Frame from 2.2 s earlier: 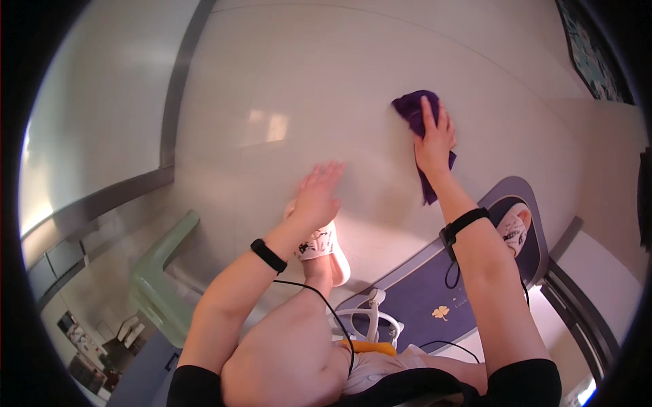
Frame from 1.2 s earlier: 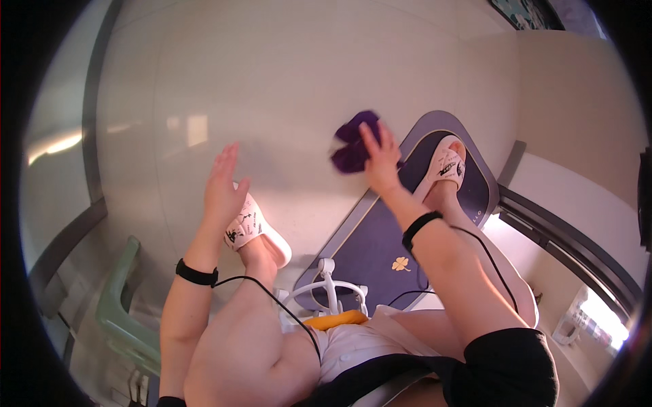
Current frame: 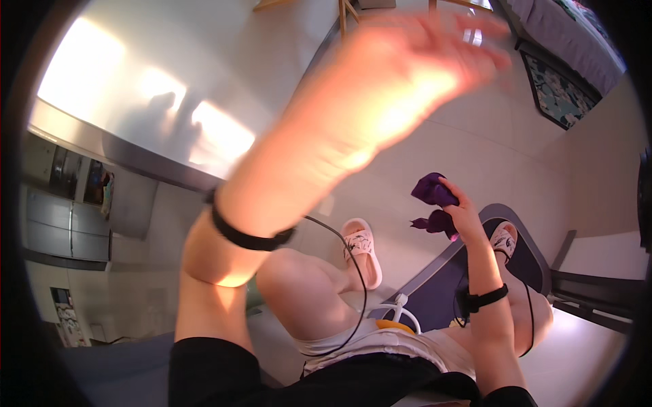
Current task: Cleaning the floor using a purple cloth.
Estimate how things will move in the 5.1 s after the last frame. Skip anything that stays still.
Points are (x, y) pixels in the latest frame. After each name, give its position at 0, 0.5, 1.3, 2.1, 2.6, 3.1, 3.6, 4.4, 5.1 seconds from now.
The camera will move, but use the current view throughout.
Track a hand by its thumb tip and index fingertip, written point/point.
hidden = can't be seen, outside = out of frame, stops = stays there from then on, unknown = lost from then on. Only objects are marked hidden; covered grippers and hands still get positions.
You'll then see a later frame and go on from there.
purple cloth: (434, 199) (430, 200) (428, 201) (458, 206) (459, 200) (459, 198) (446, 197) (436, 184) (443, 214)
green plastic stool: (252, 295) (252, 295) (252, 295) (245, 263) (290, 170) (325, 112) (330, 108) (331, 117) (331, 117)
left hand: (475, 73)/(489, 47) (175, 231)/(166, 220) (158, 284)/(161, 280) (245, 264)/(237, 260) (287, 187)/(279, 176) (325, 117)/(312, 106) (320, 129)/(318, 104) (305, 212)/(298, 163) (290, 193)/(299, 135)
right hand: (447, 211)/(440, 182) (438, 207)/(432, 178) (442, 204)/(433, 174) (465, 206)/(461, 177) (459, 203)/(458, 175) (464, 204)/(468, 180) (452, 205)/(456, 177) (443, 188)/(445, 159) (450, 212)/(454, 197)

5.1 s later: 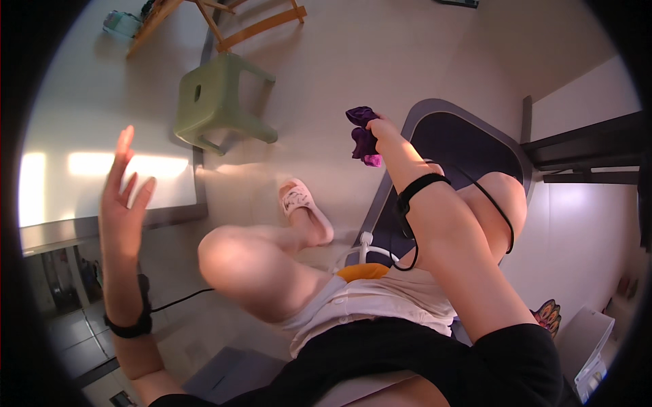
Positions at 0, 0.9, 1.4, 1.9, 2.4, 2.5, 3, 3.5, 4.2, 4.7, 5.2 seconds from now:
purple cloth: (363, 132) (344, 208) (318, 221) (321, 241) (308, 178) (299, 194) (297, 179) (253, 183) (235, 239) (253, 205) (334, 115)
left hand: (142, 180)/(126, 135) (221, 225)/(215, 205) (250, 221)/(245, 205) (258, 220)/(253, 207) (262, 222)/(254, 210) (265, 222)/(258, 211) (262, 219)/(255, 208) (258, 225)/(251, 217) (235, 241)/(222, 241) (240, 212)/(236, 205) (255, 212)/(255, 198)
right hand: (367, 126)/(367, 111) (358, 221)/(339, 202) (330, 219)/(314, 209) (338, 244)/(315, 240) (321, 190)/(301, 175) (314, 204)/(293, 193) (309, 186)/(292, 172) (263, 194)/(248, 178) (246, 238)/(233, 244) (263, 195)/(250, 197) (334, 116)/(338, 95)

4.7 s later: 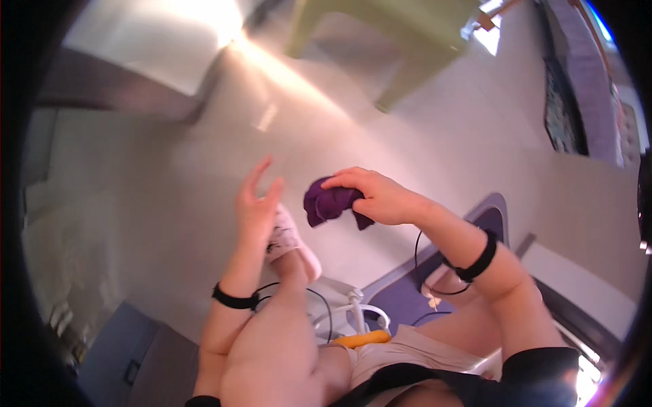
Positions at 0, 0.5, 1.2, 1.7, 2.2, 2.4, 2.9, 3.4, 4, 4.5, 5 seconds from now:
purple cloth: (329, 200) (518, 220) (500, 225) (507, 243) (505, 244) (503, 244) (574, 236) hidden hidden hidden hidden
yellow-seated rolling stool: (360, 334) (360, 334) (360, 334) (356, 352) (405, 356) (420, 343) stops
left hand: (279, 182)/(270, 160) (315, 206)/(322, 181) (343, 249)/(346, 231) (351, 352)/(355, 338) (402, 358)/(404, 344) (411, 348)/(420, 322) (433, 388)/(433, 350) unknown
right hand: (361, 202)/(331, 184) (528, 233)/(527, 204) (509, 231)/(508, 214) (515, 249)/(515, 234) (512, 251)/(513, 235) (510, 254)/(513, 235) (579, 255)/(580, 226) unknown

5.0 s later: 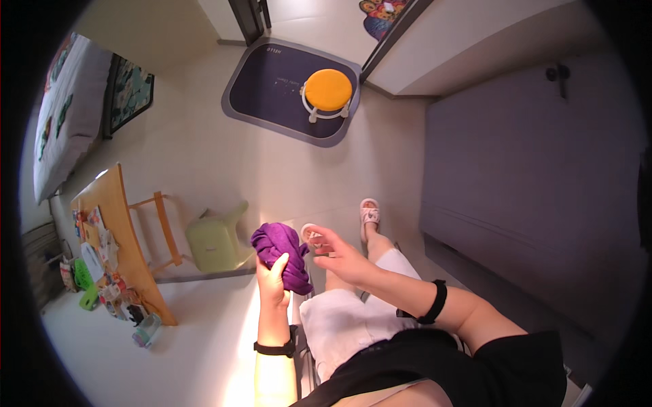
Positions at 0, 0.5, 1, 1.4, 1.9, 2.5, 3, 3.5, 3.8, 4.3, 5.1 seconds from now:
purple cloth: (281, 252) (281, 204) (277, 158) (283, 157) (358, 173) (300, 188) (345, 182) (309, 205) (293, 211) (353, 203) (294, 234)
left hand: (284, 255)/(270, 239) (284, 207)/(272, 195) (283, 167)/(272, 154) (284, 157)/(280, 157) (362, 180)/(358, 167) (304, 189)/(295, 180) (348, 191)/(342, 178) (312, 210)/(304, 201) (299, 216)/(288, 207) (354, 211)/(348, 199) (306, 231)/(296, 229)
right hand: (313, 262)/(309, 231) (341, 218)/(336, 203) (333, 194)/(328, 182) (292, 162)/(282, 153) (365, 173)/(352, 166) (305, 187)/(295, 179) (350, 186)/(340, 176) (313, 206)/(302, 198) (297, 210)/(287, 206) (357, 202)/(350, 197) (316, 237)/(302, 232)

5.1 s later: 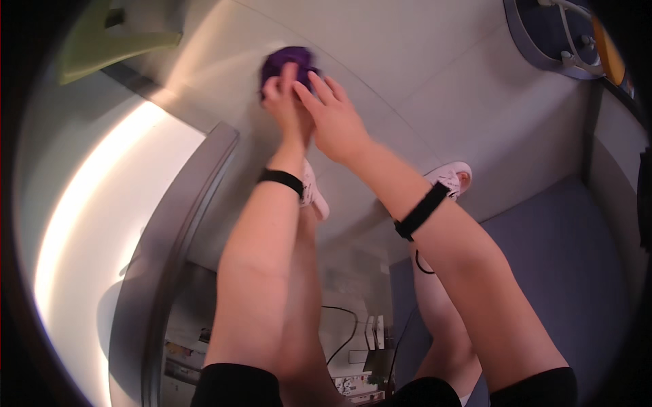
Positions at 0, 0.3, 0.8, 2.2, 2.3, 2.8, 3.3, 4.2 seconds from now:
purple cloth: (288, 71) (427, 142) (398, 300) hidden hidden hidden outside outside
left hand: (313, 88)/(300, 66) (424, 160)/(436, 135) (381, 316)/(392, 263) unknown
right hand: (320, 121)/(305, 84) (442, 178)/(445, 136) (422, 327)/(423, 300) unknown

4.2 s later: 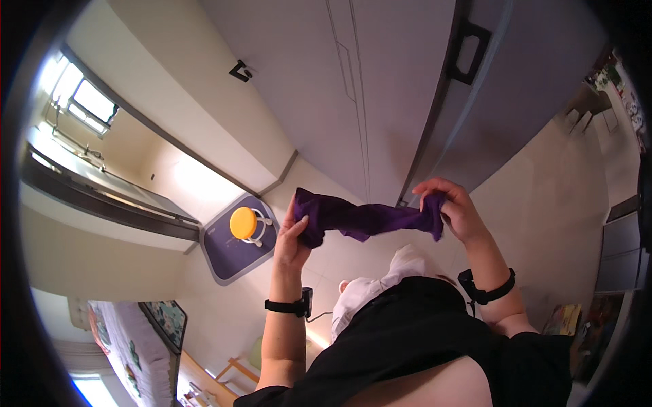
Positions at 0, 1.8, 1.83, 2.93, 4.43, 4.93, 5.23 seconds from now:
purple cloth: (367, 219) (322, 238) (319, 238) (276, 181) (286, 192) (300, 200) (282, 200)
left hand: (306, 219)/(302, 192) (321, 262)/(322, 259) (321, 259)/(322, 257) (266, 193)/(272, 192) (296, 218)/(298, 215) (301, 222)/(302, 218) (280, 219)/(273, 212)
right hand: (435, 201)/(417, 193) (342, 203)/(342, 202) (337, 207)/(337, 207) (280, 182)/(281, 166) (289, 197)/(280, 192) (303, 207)/(293, 202) (284, 208)/(276, 204)

